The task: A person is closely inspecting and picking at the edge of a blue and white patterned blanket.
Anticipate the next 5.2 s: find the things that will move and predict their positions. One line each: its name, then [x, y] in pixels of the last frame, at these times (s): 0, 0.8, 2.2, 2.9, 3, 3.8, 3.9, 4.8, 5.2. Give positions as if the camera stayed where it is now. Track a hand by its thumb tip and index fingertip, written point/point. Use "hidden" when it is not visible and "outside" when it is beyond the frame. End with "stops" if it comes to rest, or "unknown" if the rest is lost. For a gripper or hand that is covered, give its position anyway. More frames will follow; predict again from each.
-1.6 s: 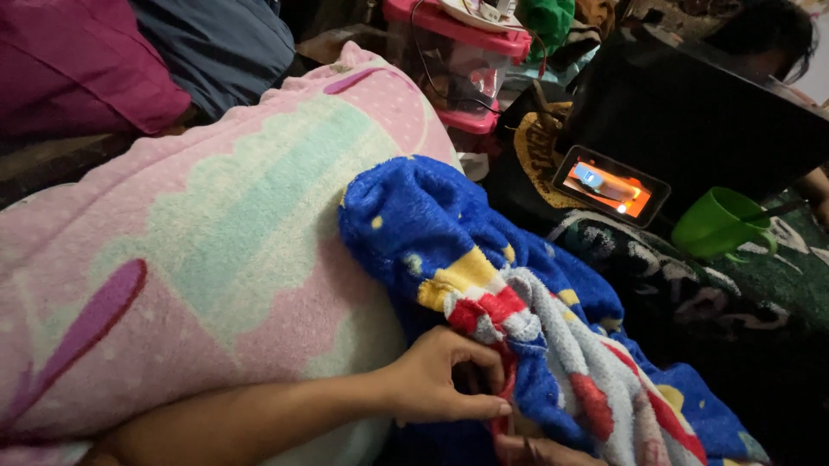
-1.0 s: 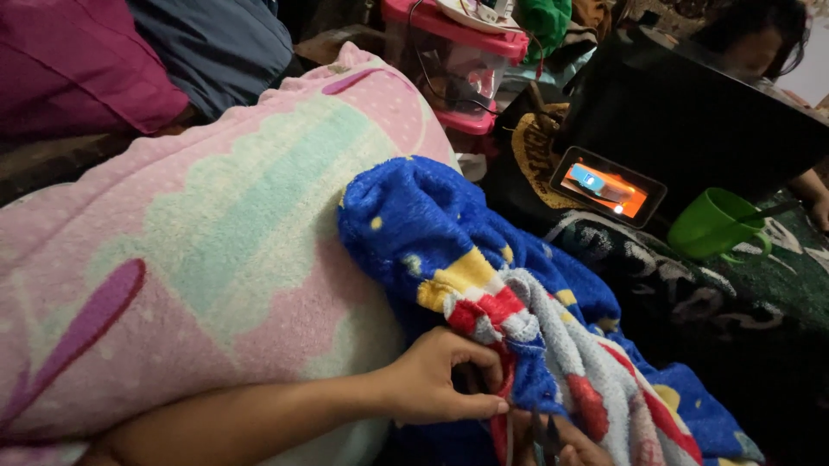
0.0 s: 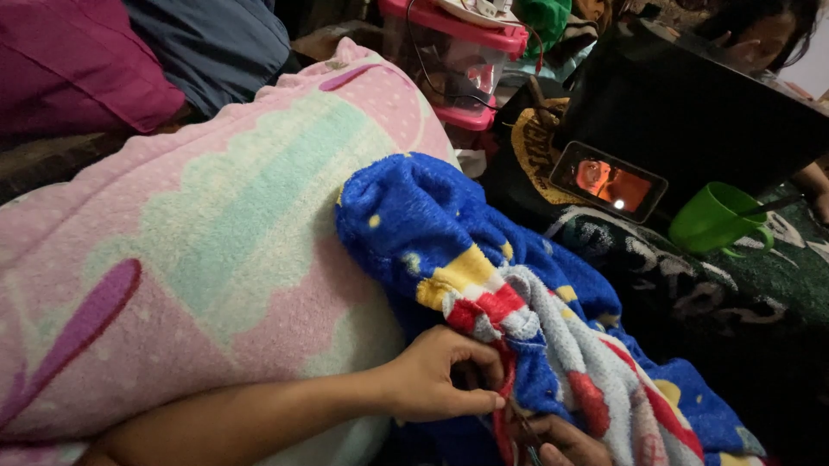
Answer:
small metal thread snips: [528, 441] [532, 452] [531, 433] [522, 434] [522, 434] [505, 440] [501, 440] [508, 442] [518, 431]
left hand: [502, 401]/[492, 397] [506, 398]/[493, 396] [492, 394]/[480, 390] [501, 397]/[486, 391] [500, 399]/[486, 393] [513, 399]/[477, 398] [511, 404]/[481, 400] [486, 394]/[473, 389] [494, 397]/[483, 390]
right hand: [541, 448]/[513, 434] outside/[513, 445] [548, 443]/[516, 389] [529, 434]/[517, 394] [530, 436]/[520, 395] [504, 451]/[516, 401] [499, 452]/[513, 403] [515, 451]/[513, 398] [526, 437]/[522, 393]

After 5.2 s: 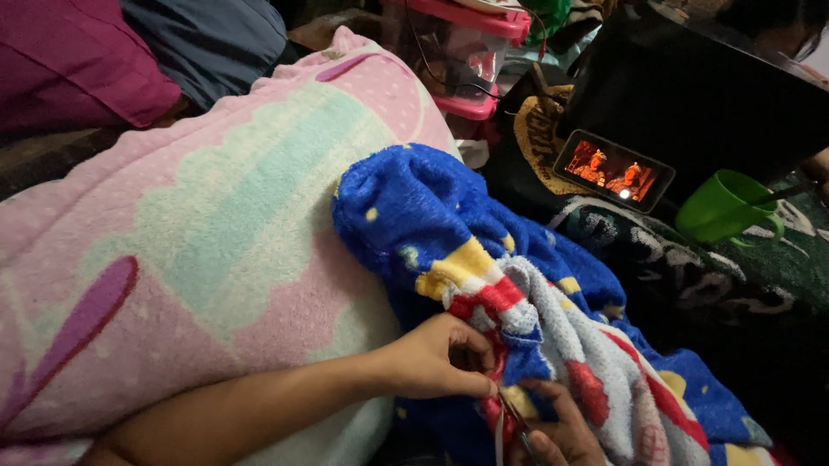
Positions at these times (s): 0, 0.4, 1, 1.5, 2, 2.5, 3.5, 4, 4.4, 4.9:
small metal thread snips: [521, 425] [524, 424] [521, 430] [519, 430] [535, 423] [526, 444] [530, 431] [531, 434] [526, 428] [527, 435]
left hand: [496, 392]/[484, 385] [501, 395]/[492, 386] [504, 404]/[495, 396] [504, 406]/[496, 395] [504, 406]/[488, 399] [504, 395]/[488, 392] [503, 391]/[489, 389] [504, 394]/[495, 391] [502, 397]/[496, 389] [504, 405]/[501, 401]
right hand: [529, 431]/[525, 386] [536, 433]/[528, 385] [525, 433]/[532, 384] [521, 431]/[529, 387] [539, 430]/[538, 384] [532, 447]/[522, 388] [539, 435]/[509, 390] [546, 437]/[512, 397] [536, 434]/[522, 398] [539, 445]/[518, 413]

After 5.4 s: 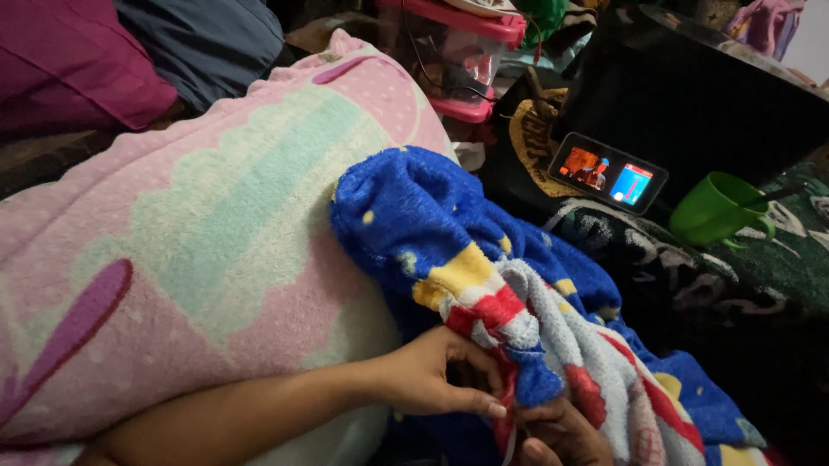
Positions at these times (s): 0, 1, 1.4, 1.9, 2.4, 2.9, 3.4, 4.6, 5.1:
small metal thread snips: [522, 438] [517, 458] hidden hidden hidden hidden hidden hidden [523, 439]
left hand: [502, 416]/[500, 410] [503, 399]/[490, 393] [505, 387]/[473, 386] [476, 373]/[490, 384] [507, 392]/[490, 386] [501, 386]/[485, 387] [504, 390]/[490, 389] [501, 386]/[488, 382] [500, 393]/[489, 386]
right hand: [527, 445]/[518, 420] [521, 443]/[517, 396] [506, 458]/[512, 392] unknown

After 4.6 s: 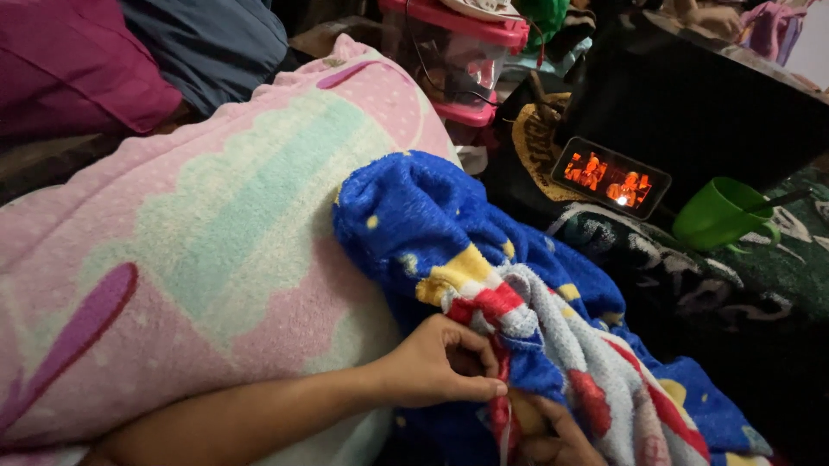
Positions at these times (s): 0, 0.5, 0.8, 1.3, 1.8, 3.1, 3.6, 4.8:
blue and white patterned fleece blanket: [518, 307] [519, 308] [518, 309] [518, 311] [515, 324] [520, 325] stops
small metal thread snips: hidden [527, 446] [528, 448] [527, 446] hidden [524, 452] [527, 452] [545, 454]
left hand: [506, 392]/[492, 388] [504, 399]/[493, 392] [506, 402]/[494, 396] [505, 409]/[496, 401] [507, 429]/[499, 420] [508, 433]/[502, 423] [509, 432]/[500, 423] [506, 425]/[498, 419]
right hand: [541, 440]/[526, 397] [535, 450]/[519, 418] [531, 451]/[513, 424] [536, 459]/[519, 431] [547, 404]/[593, 371] [526, 454]/[512, 431] [531, 459]/[514, 431] outside/[535, 419]

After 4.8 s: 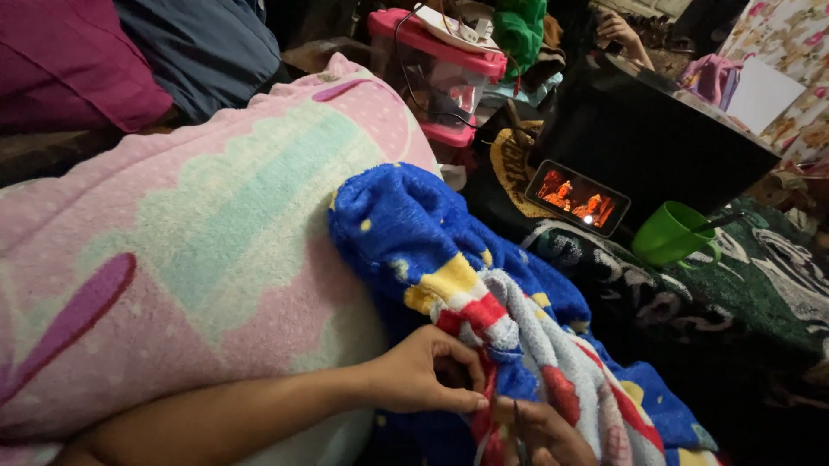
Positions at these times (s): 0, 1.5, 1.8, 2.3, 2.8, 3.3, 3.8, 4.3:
small metal thread snips: [519, 435] [512, 432] [513, 429] [515, 425] [510, 427] [510, 423] [509, 418] [514, 412]
right hand: [537, 449]/[511, 404] [517, 433]/[512, 382] [520, 431]/[515, 383] [522, 428]/[515, 387] [517, 432]/[514, 383] [519, 429]/[516, 386] [511, 424]/[514, 386] [517, 423]/[518, 387]

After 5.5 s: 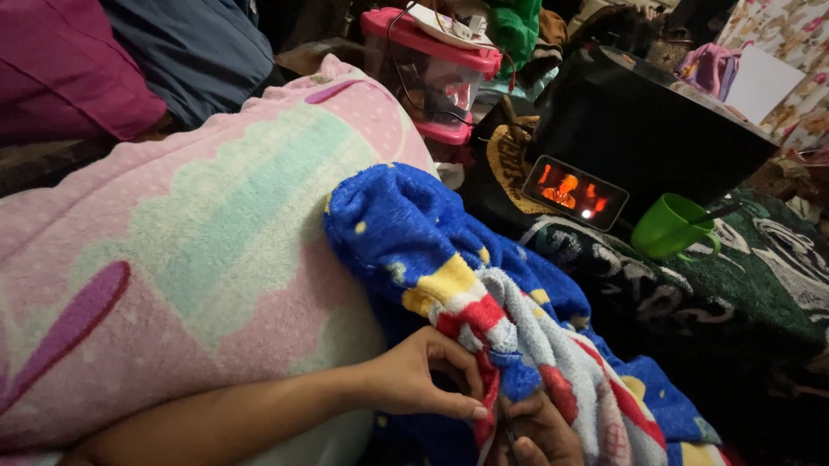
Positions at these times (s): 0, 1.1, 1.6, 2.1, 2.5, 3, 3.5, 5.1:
small metal thread snips: [508, 432] [513, 443] [508, 438] [510, 439] [506, 435] [506, 428] [515, 440] [496, 451]
left hand: [483, 416]/[479, 407] [479, 421]/[475, 410] [480, 426]/[477, 419] [482, 433]/[480, 427] [484, 433]/[476, 427] [481, 428]/[479, 424] [486, 416]/[481, 407] [462, 371]/[437, 369]
right hand: [519, 441]/[506, 415] [527, 457]/[515, 426] [514, 446]/[497, 390] [515, 447]/[507, 388] [511, 441]/[510, 384] [511, 430]/[503, 416] [515, 459]/[512, 423] [472, 459]/[465, 430]

